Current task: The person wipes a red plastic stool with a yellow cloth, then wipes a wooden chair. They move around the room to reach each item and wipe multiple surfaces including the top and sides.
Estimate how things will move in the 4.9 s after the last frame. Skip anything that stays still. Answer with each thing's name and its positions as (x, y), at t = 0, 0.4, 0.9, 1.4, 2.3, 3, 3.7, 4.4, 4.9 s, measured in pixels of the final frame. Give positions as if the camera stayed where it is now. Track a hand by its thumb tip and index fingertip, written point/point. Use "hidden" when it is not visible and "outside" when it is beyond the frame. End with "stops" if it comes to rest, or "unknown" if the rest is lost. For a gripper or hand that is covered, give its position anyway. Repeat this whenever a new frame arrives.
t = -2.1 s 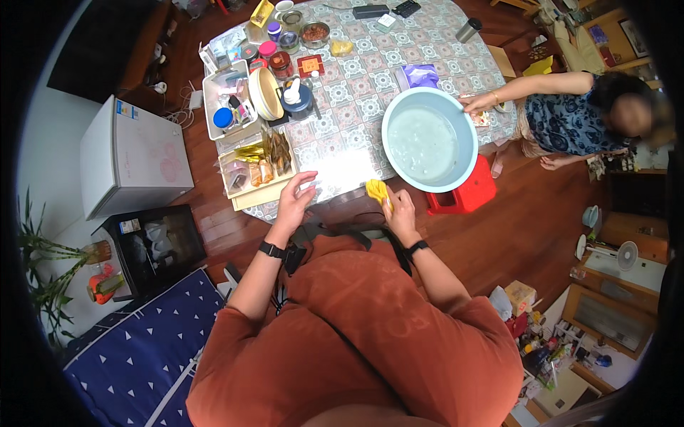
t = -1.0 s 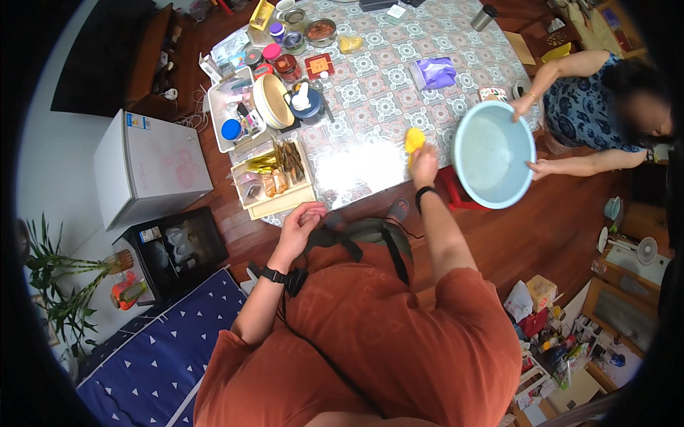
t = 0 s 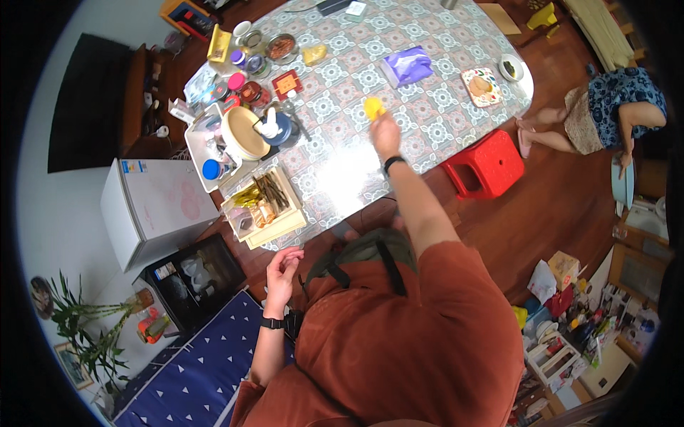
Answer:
yellow cloth: (373, 108) (364, 170) (416, 99) (319, 212) (408, 238) (547, 254) (577, 209) (571, 218) (554, 223)
left hand: (297, 258)/(299, 249) (320, 237)/(324, 227) (319, 254)/(321, 244) (300, 255)/(303, 246) (410, 234)/(408, 210) (555, 244)/(556, 231) (582, 203)/(580, 192) (573, 225)/(566, 194) (547, 233)/(547, 199)
right hand: (375, 120)/(378, 116) (378, 182)/(373, 172) (415, 112)/(420, 103) (333, 219)/(327, 209) (417, 247)/(420, 235) (568, 282)/(561, 274) (607, 225)/(596, 211) (595, 204)/(583, 204) (565, 219)/(564, 213)

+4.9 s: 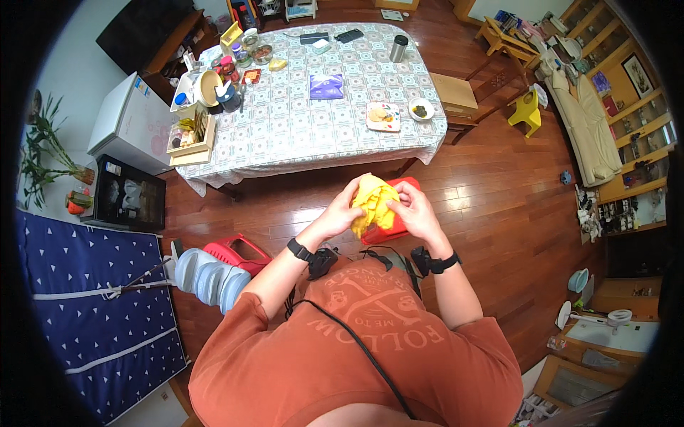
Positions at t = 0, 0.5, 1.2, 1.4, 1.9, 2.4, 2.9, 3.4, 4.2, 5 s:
yellow cloth: (374, 203) (391, 202) (383, 197) (382, 193) (382, 197) (372, 196) (372, 197) (360, 192) (341, 198) (356, 222)
left hand: (363, 212)/(370, 177) (363, 207)/(365, 173) (360, 208)/(357, 196) (353, 202)/(350, 192) (346, 204)/(351, 190) (336, 199)/(340, 191) (338, 202)/(331, 198) (325, 204)/(319, 196) (319, 193)/(311, 188) (360, 206)/(354, 197)
right hand: (387, 201)/(388, 196) (385, 195)/(386, 192) (399, 183)/(404, 186) (404, 176)/(407, 180) (402, 181)/(404, 184) (397, 183)/(399, 184) (401, 185)/(403, 180) (397, 179)/(395, 174) (416, 174)/(410, 176) (367, 225)/(367, 209)

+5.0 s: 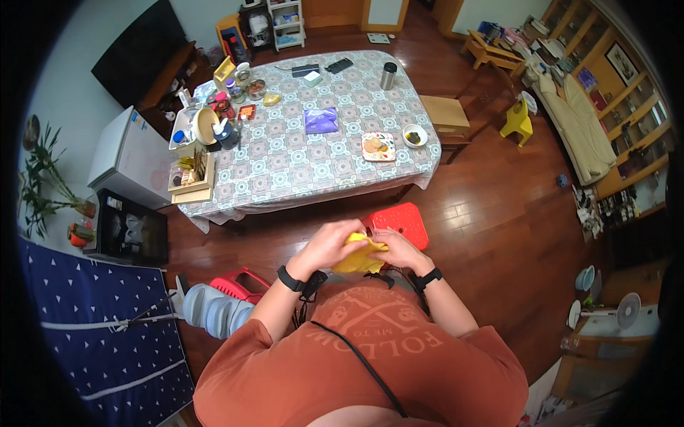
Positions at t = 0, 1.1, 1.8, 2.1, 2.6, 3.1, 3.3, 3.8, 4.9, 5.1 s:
yellow cloth: (360, 256) (439, 255) (401, 212) (390, 216) (392, 219) (393, 226) (379, 240) (395, 251) (398, 227) (402, 212)
red plastic stool: (400, 225) (400, 225) (392, 235) (392, 235) (393, 235) (392, 235) (392, 232) (404, 230) (381, 229) (381, 229)
left hand: (364, 242)/(357, 233) (372, 276)/(370, 274) (390, 258)/(371, 244) (389, 260)/(370, 246) (389, 260)/(369, 247) (386, 258)/(369, 245) (366, 242)/(360, 237) (383, 235)/(370, 228) (364, 233)/(352, 227) (364, 232)/(353, 226)
right hand: (371, 257)/(370, 241) (440, 248)/(436, 249) (397, 216)/(404, 201) (379, 225)/(379, 210) (388, 227)/(385, 215) (390, 238)/(386, 226) (377, 254)/(370, 246) (396, 264)/(389, 256) (397, 242)/(389, 235) (404, 222)/(398, 214)

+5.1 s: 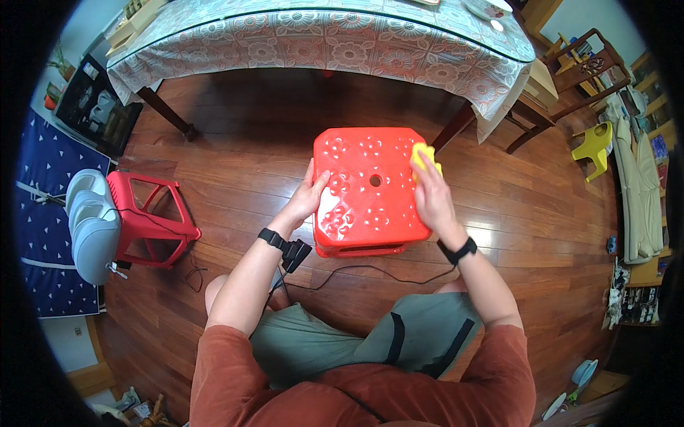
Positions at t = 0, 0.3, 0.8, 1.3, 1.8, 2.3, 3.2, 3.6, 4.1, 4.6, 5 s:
yellow cloth: (424, 159) (414, 130) (436, 192) (425, 148) (405, 165) (395, 130) (389, 216) (393, 165) (401, 224) (388, 238) (378, 250)
red plastic stool: (373, 190) (374, 189) (374, 187) (376, 188) (364, 183) (353, 178) stops
left hand: (328, 171)/(318, 157) (326, 171)/(317, 158) (325, 167)/(318, 155) (323, 167)/(318, 156) (304, 164)/(302, 153) (288, 153)/(289, 146) stops
right hand: (421, 184)/(413, 161) (418, 133)/(414, 115) (434, 197)/(438, 169) (417, 131)/(408, 127) (403, 163)/(397, 157) (403, 139)/(395, 126) (390, 224)/(393, 211) (391, 173)/(391, 163) (404, 222)/(403, 207) (392, 240)/(394, 226) (393, 234)/(383, 229)

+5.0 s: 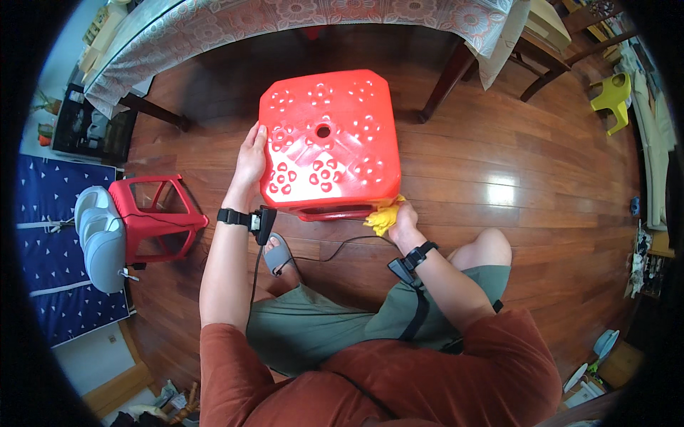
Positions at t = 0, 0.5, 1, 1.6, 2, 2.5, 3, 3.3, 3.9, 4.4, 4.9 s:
yellow cloth: (384, 217) (412, 160) (423, 125) (427, 126) (414, 166) hidden hidden hidden (448, 170) (368, 169) (391, 151)
left hand: (260, 126)/(266, 121) (276, 155)/(267, 153) (316, 164)/(292, 128) (322, 161)/(306, 135) (323, 160)/(307, 134) (321, 160)/(306, 135) (321, 163)/(306, 134) (322, 164)/(305, 134) (320, 161)/(303, 128) stops
right hand: (399, 197)/(388, 192) (424, 146)/(423, 134) (431, 127)/(431, 107) (433, 133)/(430, 121) (416, 162)/(422, 157) (371, 201)/(366, 198) (351, 164)/(348, 160) (345, 160)/(343, 153) (467, 159)/(462, 150) (373, 188)/(377, 164) (390, 160)/(399, 139)

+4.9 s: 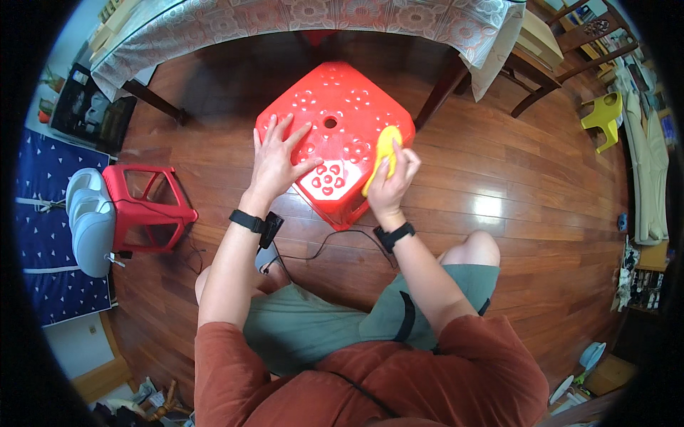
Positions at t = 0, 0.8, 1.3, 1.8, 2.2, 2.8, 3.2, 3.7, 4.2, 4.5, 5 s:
yellow cloth: (385, 153) (370, 199) (398, 191) (358, 224) (368, 200) (368, 109) (381, 119) (439, 189) (375, 143) (377, 169) (375, 163)
red plastic stool: (336, 141) (336, 141) (335, 142) (333, 141) (331, 139) (299, 142) stops
left hand: (317, 163)/(306, 125) (319, 160)/(306, 124) (320, 159)/(306, 122) (286, 124)/(256, 103) (271, 123)/(256, 122) (271, 167)/(240, 167) (270, 170)/(232, 170) (272, 175)/(246, 164) (281, 181)/(262, 169) stops
right hand: (384, 161)/(393, 141) (369, 202)/(384, 190) (409, 189)/(405, 185) (367, 212)/(369, 208) (383, 161)/(375, 151) (346, 84)/(337, 91) (358, 91)/(363, 93) (439, 157)/(425, 156) (385, 136)/(383, 124) (387, 158)/(385, 152) (388, 152)/(385, 144)

